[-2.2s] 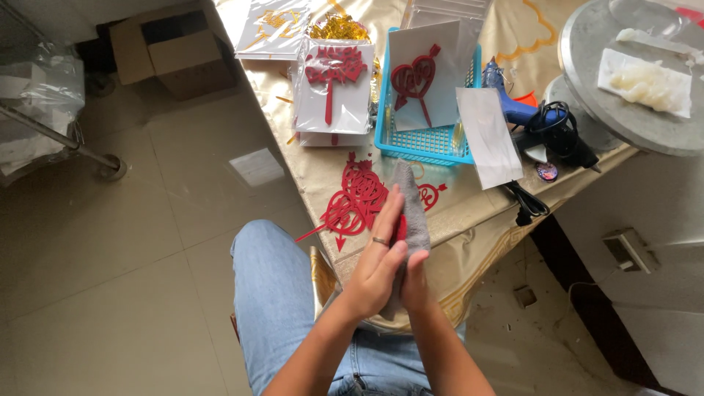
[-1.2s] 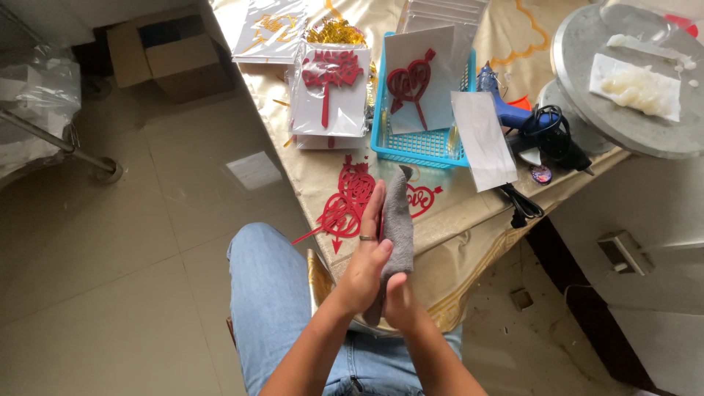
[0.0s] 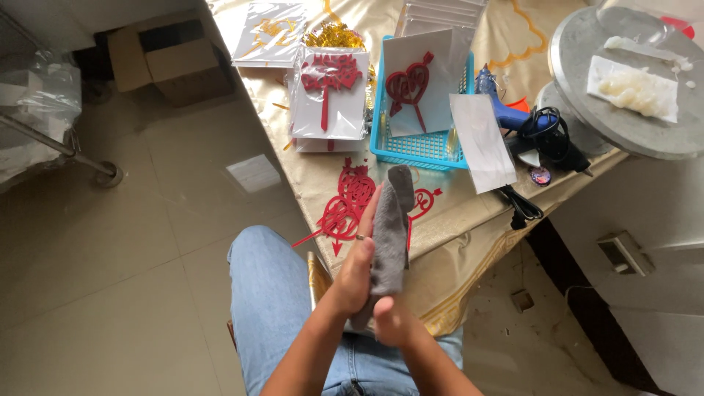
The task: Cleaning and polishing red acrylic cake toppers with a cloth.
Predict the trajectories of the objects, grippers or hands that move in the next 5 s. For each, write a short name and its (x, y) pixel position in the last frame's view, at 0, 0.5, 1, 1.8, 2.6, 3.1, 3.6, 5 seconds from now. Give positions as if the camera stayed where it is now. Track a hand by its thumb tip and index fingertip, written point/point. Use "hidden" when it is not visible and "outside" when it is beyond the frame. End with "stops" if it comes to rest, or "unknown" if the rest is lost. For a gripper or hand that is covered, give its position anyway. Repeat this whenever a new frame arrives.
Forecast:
grey cloth: (389, 240) (389, 236) (373, 234) (389, 241) (390, 244) (357, 261) (365, 224) (345, 192)
red heart love cake topper: hidden hidden hidden hidden hidden (331, 201) (294, 199) (409, 201)
left hand: (365, 239)/(381, 189) (365, 231)/(378, 190) (343, 225)/(353, 195) (367, 234)/(367, 185) (366, 246)/(370, 182) (336, 219)/(315, 163) (278, 200)/(265, 178) (398, 203)/(397, 195)
right hand: (388, 300)/(358, 262) (376, 313)/(347, 256) (380, 290)/(346, 250) (391, 300)/(368, 248) (386, 303)/(363, 247) (354, 310)/(345, 276) (357, 224)/(363, 222) (405, 239)/(418, 242)

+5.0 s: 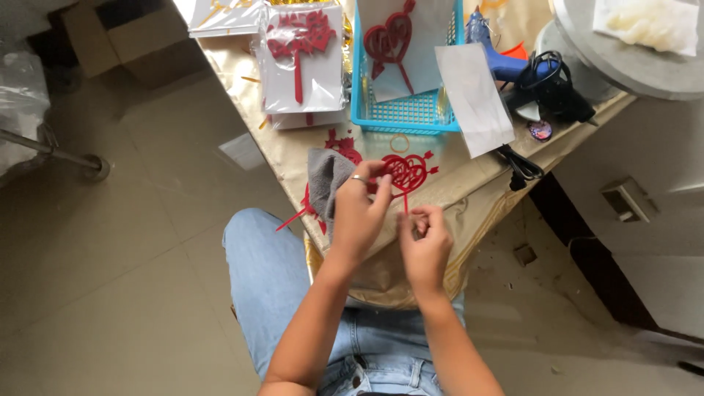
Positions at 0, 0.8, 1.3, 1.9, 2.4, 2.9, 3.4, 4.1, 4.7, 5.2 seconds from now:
red heart love cake topper: (400, 175) (399, 172) (402, 172) (393, 170) (406, 167) (393, 172) (386, 159) (382, 157) (369, 149) (368, 149)
red heart love cake topper: (408, 172) (413, 170) (404, 151) (385, 158) (401, 154) (389, 169) (384, 156) (382, 153) (370, 146) (369, 147)
left hand: (388, 178)/(387, 169) (382, 174)/(380, 166) (376, 175)/(373, 175) (362, 165)/(366, 164) (380, 177)/(371, 154) (392, 189)/(385, 178) (382, 183)/(382, 171) (384, 186)/(384, 171) (376, 178)/(381, 172) (378, 179)/(381, 171)
right hand: (400, 215)/(413, 217) (422, 225)/(420, 214) (411, 199)/(411, 192) (375, 210)/(377, 202) (387, 210)/(386, 200) (394, 189)/(395, 184) (383, 191)/(385, 184) stops

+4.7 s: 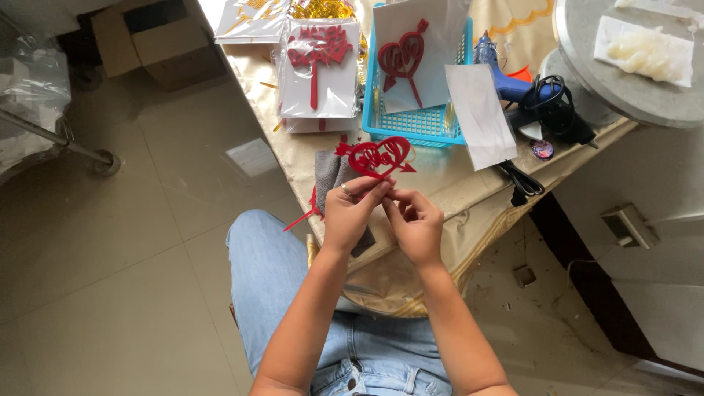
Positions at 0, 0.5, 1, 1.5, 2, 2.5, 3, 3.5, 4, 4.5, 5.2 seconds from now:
red heart love cake topper: (378, 158) (378, 159) (379, 159) (377, 157) (382, 159) (379, 165) (369, 165) (370, 165) (382, 170) (381, 163) (404, 156)
red heart love cake topper: (380, 156) (379, 157) (380, 157) (378, 156) (383, 158) (380, 164) (370, 163) (371, 164) (382, 169) (381, 162) (404, 155)
left hand: (384, 187)/(388, 181) (386, 188)/(389, 181) (382, 186)/(389, 180) (382, 183)/(387, 182) (384, 188)/(390, 184) (380, 190)/(385, 185) (372, 187)/(378, 182) (373, 188)/(377, 183) (382, 191)/(382, 184) (385, 189)/(378, 182) (397, 195)/(389, 182)

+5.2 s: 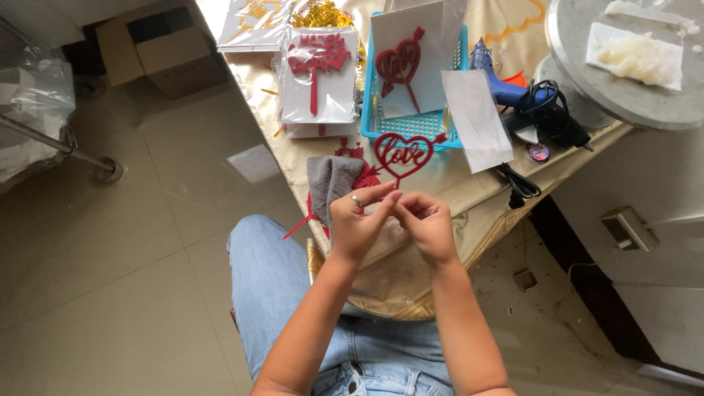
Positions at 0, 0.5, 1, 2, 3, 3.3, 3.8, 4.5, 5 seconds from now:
red heart love cake topper: (403, 156) (405, 169) (375, 173) (371, 191) (376, 172) (357, 163) (366, 167) stops
red heart love cake topper: (403, 155) (405, 168) (376, 172) (372, 190) (377, 171) (358, 162) (367, 166) stops
left hand: (396, 195)/(388, 182) (397, 206)/(406, 199) (390, 199)/(395, 199) (374, 224)/(382, 229) (390, 201)/(396, 200) (369, 185)/(377, 185) (380, 189)/(383, 193) stops
right hand: (395, 206)/(393, 206) (406, 221)/(408, 220) (403, 223)/(408, 224) (415, 224)/(404, 232) (398, 218)/(399, 224) (396, 221)/(398, 228) (407, 212)/(404, 222) (408, 221)/(407, 221) (403, 221)/(403, 220)

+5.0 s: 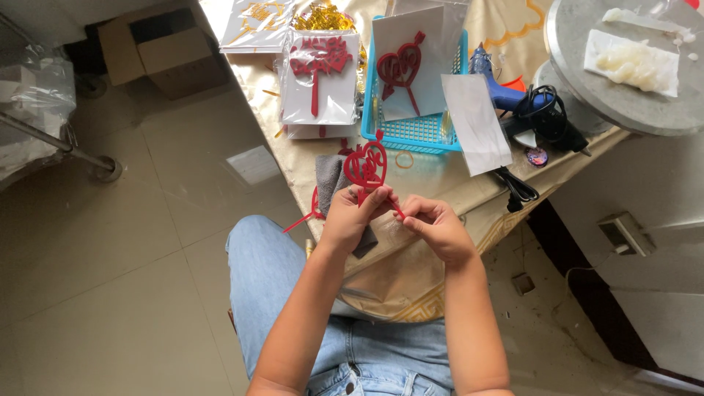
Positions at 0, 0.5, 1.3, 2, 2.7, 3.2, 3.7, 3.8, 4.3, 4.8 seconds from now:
red heart love cake topper: (365, 167) (358, 166) (346, 160) (359, 161) (360, 162) (375, 161) (387, 163) (388, 163) (393, 166) (396, 169)
red heart love cake topper: (366, 166) (359, 165) (347, 159) (360, 160) (361, 160) (376, 160) (388, 161) (389, 161) (397, 166) (398, 168)
left hand: (380, 190)/(387, 191) (373, 189)/(379, 191) (361, 184)/(370, 182) (370, 187)/(377, 187) (372, 188)/(381, 186) (374, 188)/(382, 187) (381, 188)/(388, 189) (382, 188)/(389, 190) (385, 191)/(391, 195) (385, 193)/(391, 196)
right hand: (404, 222)/(403, 222) (388, 221)/(389, 214) (378, 216)/(383, 216) (383, 215)/(389, 220) stops

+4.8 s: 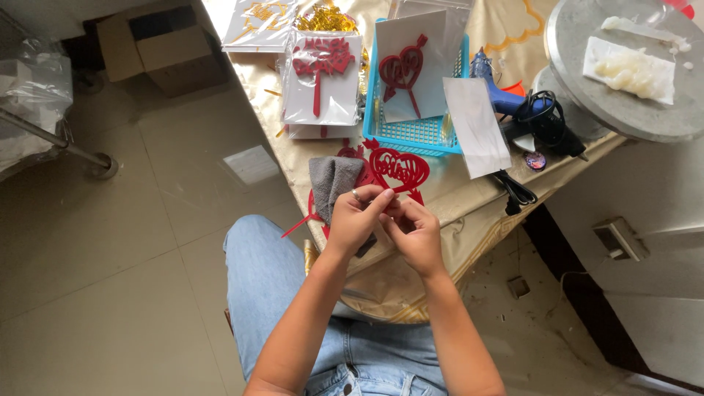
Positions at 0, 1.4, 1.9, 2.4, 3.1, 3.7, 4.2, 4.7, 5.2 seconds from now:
red heart love cake topper: (398, 171) (395, 174) (394, 173) (399, 174) (391, 172) (392, 171) (391, 171) (404, 182) (392, 185)
red heart love cake topper: (400, 169) (396, 173) (395, 172) (399, 173) (393, 171) (392, 170) (391, 170) (404, 181) (392, 184)
right hand: (382, 216)/(391, 220) (393, 224)/(394, 223) (393, 212)/(394, 208) (400, 217)/(399, 220) (396, 216)/(393, 209) stops

